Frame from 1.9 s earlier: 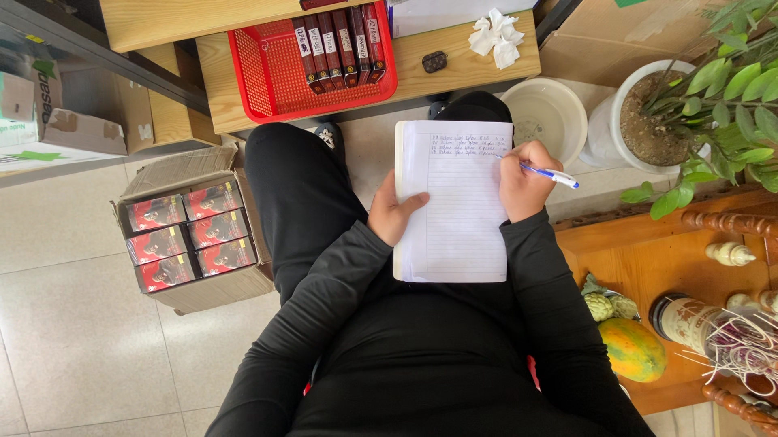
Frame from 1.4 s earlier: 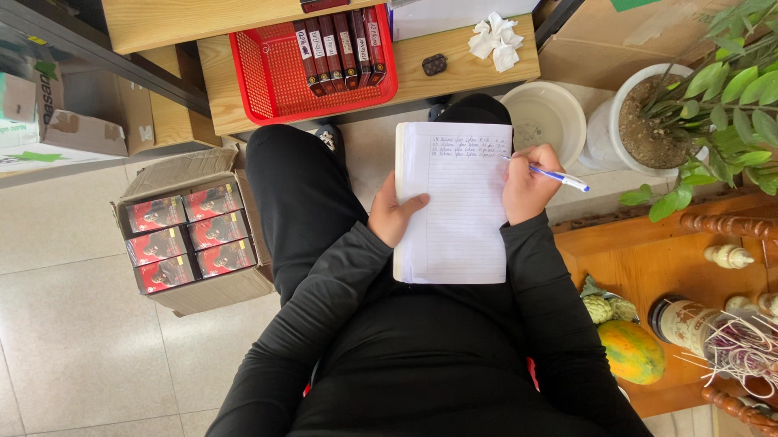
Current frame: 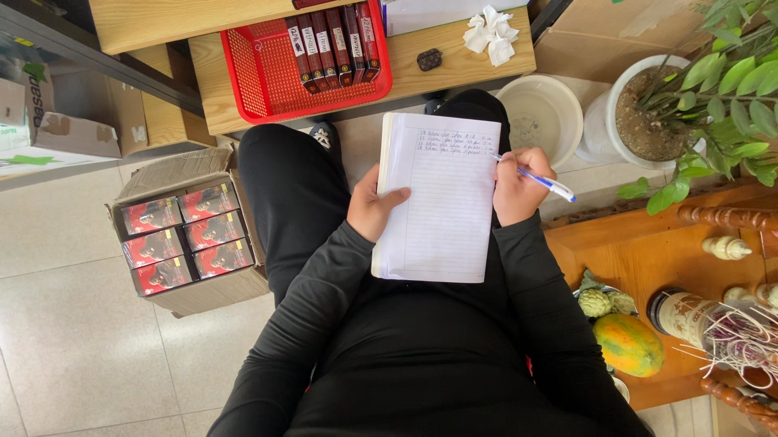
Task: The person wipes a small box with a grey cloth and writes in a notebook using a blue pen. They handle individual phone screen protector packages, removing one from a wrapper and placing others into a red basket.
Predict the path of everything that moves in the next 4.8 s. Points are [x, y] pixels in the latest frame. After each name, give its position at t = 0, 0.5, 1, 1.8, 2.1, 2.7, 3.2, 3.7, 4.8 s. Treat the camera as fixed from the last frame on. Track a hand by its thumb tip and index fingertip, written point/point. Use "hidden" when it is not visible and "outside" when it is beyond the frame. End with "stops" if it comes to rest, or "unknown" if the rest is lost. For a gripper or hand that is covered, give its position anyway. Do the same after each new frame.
lined notebook: [436, 198] [436, 197] [436, 198] [436, 198] [436, 197] [437, 198] [428, 180] [417, 111] outside
blue and white pen: [539, 180] [539, 175] [541, 173] [544, 177] [545, 175] [549, 178] [585, 217] [503, 196] outside
left hand: [415, 190]/[407, 179] [414, 190]/[407, 181] [414, 189]/[408, 177] [416, 189]/[409, 178] [417, 189]/[410, 177] [414, 191]/[407, 176] [396, 179]/[383, 161] [379, 115]/[356, 87] [438, 155]/[439, 134]
right hand: [509, 160]/[506, 177] [512, 157]/[511, 173] [515, 158]/[512, 170] [515, 156]/[511, 167] [513, 158]/[511, 166] [552, 153]/[537, 155] [584, 176]/[554, 204] [478, 192]/[478, 180] outside

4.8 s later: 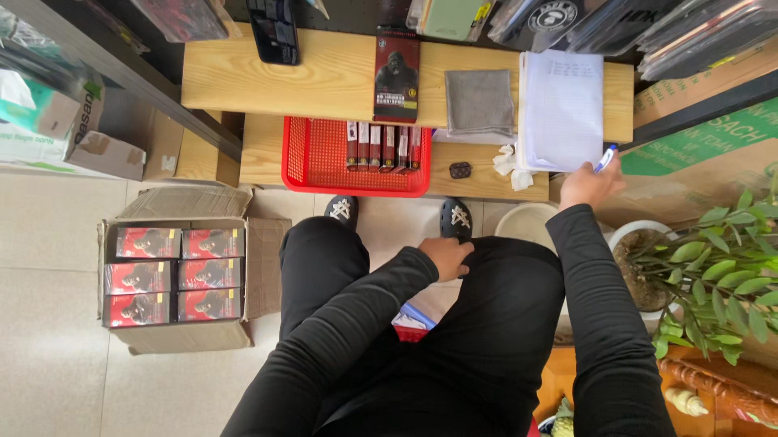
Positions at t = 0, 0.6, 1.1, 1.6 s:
blue and white pen: [604, 161] [552, 130] stops
red and black gorilla-print screen protector box: [395, 78] [395, 78] [400, 81] [350, 103]
left hand: [468, 274]/[470, 252] [463, 240]/[454, 226] [393, 109]/[395, 136] [316, 117]/[311, 129]
right hand: [590, 162]/[617, 152] [513, 150]/[532, 125] [477, 190]/[481, 179] [495, 202]/[493, 203]

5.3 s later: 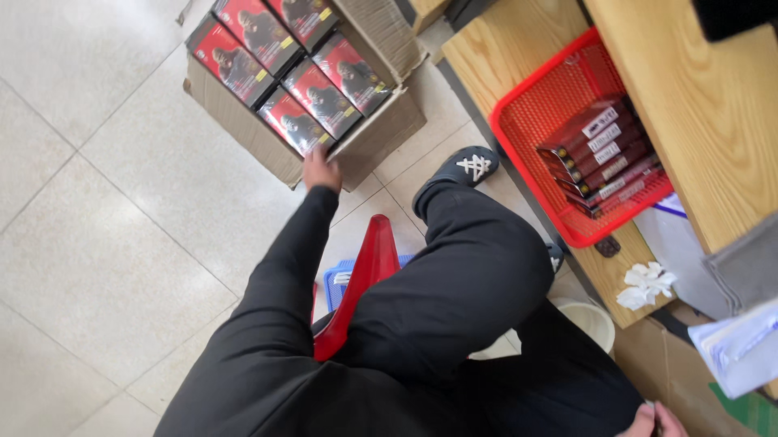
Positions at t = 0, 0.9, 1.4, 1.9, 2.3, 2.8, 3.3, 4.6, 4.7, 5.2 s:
red tempered glass box with handwritten 12 Pro label: [586, 129] [586, 129] [505, 96] [564, 85] [749, 151] [697, 51] [695, 64] [664, 203] [663, 202] [637, 238]
grey cloth: [748, 265] [748, 265] [748, 265] [748, 265] [748, 265] [748, 265] [712, 221] [760, 325] [745, 315] outside
left hand: [333, 167]/[325, 143] [522, 127]/[492, 87] [515, 114]/[507, 105] [529, 174]/[562, 120] [750, 240]/outside [693, 91]/[676, 85] [687, 115]/[690, 86] [701, 247]/[711, 205] [705, 235]/[708, 200] [723, 290]/[720, 260]

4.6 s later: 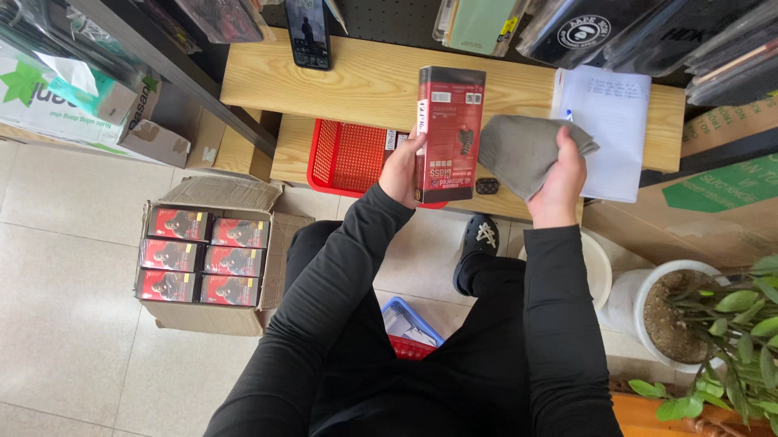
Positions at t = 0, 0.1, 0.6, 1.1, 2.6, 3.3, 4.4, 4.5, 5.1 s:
red tempered glass box with handwritten 12 Pro label: [449, 135] [452, 134] [455, 163] [451, 125] [444, 143] [406, 126] [477, 165] [462, 183] [453, 174]
grey cloth: [530, 152] [532, 152] [490, 125] [453, 153] [455, 159] [479, 185] [537, 124] [516, 128] [541, 140]
left hand: [428, 145]/[438, 118] [429, 136]/[438, 116] [452, 155]/[473, 139] [424, 130]/[449, 128] [419, 139]/[440, 121] [390, 134]/[402, 90] [457, 195]/[477, 146] [459, 196]/[476, 149] [415, 155]/[466, 144]
right hand: [562, 134]/[555, 135] [565, 134]/[564, 141] [478, 168]/[501, 121] [423, 220]/[419, 167] [424, 223]/[414, 174] [527, 210]/[470, 169] [560, 189]/[515, 140] [528, 224]/[483, 166] [573, 131]/[541, 132]

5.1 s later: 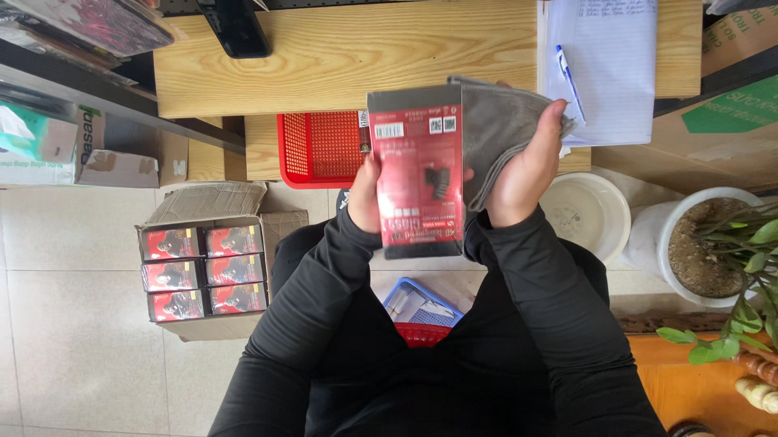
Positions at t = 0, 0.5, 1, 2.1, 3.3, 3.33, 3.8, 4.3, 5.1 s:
red tempered glass box with handwritten 12 Pro label: [417, 171] [395, 144] [363, 121] [329, 97] [376, 119] [371, 119] [375, 124] [380, 116] [380, 124]
grey cloth: [504, 134] [435, 153] [452, 184] [414, 178] [375, 192] [372, 197] [451, 170] [386, 163] [468, 146]
left hand: [366, 159]/[427, 130] [365, 121]/[389, 125] [325, 110]/[338, 93] [287, 96]/[309, 85] [352, 101]/[350, 73] [348, 99]/[343, 72] [354, 100]/[338, 71] [366, 108]/[351, 80] [350, 103]/[380, 105]
right hand: [553, 97]/[518, 95] [462, 201]/[410, 152] [503, 163]/[440, 141] [415, 180]/[401, 136] [381, 242]/[353, 205] [379, 247]/[350, 210] [495, 160]/[450, 133] [388, 213]/[366, 167] [513, 136]/[471, 104]

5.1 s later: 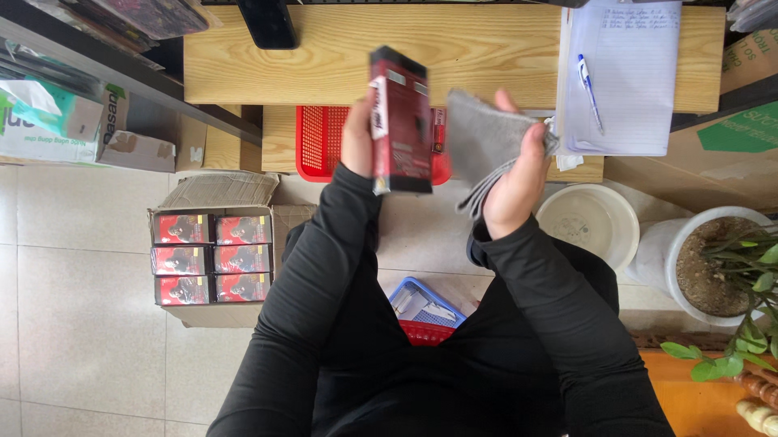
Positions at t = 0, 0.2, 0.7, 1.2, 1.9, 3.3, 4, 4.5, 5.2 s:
red tempered glass box with handwritten 12 Pro label: [401, 121] [438, 149] [428, 166] [368, 97] [431, 167] [359, 101] [339, 90] [441, 152] [343, 95]
grey cloth: [490, 146] [464, 116] [450, 129] [389, 199] [464, 116] [438, 185] [427, 188] [470, 104] [430, 178]
left hand: [375, 99]/[403, 102] [420, 118]/[444, 127] [422, 132]/[439, 117] [324, 74]/[377, 64] [429, 134]/[456, 142] [360, 134]/[341, 102] [342, 125]/[303, 103] [419, 117]/[447, 96] [301, 84]/[340, 66]
right hand: [536, 137]/[495, 105] [476, 153]/[464, 89] [418, 180]/[414, 122] [407, 224]/[381, 192] [434, 164]/[453, 99] [476, 150]/[434, 132] [467, 169]/[433, 150] [472, 161]/[462, 94] [477, 161]/[442, 149]

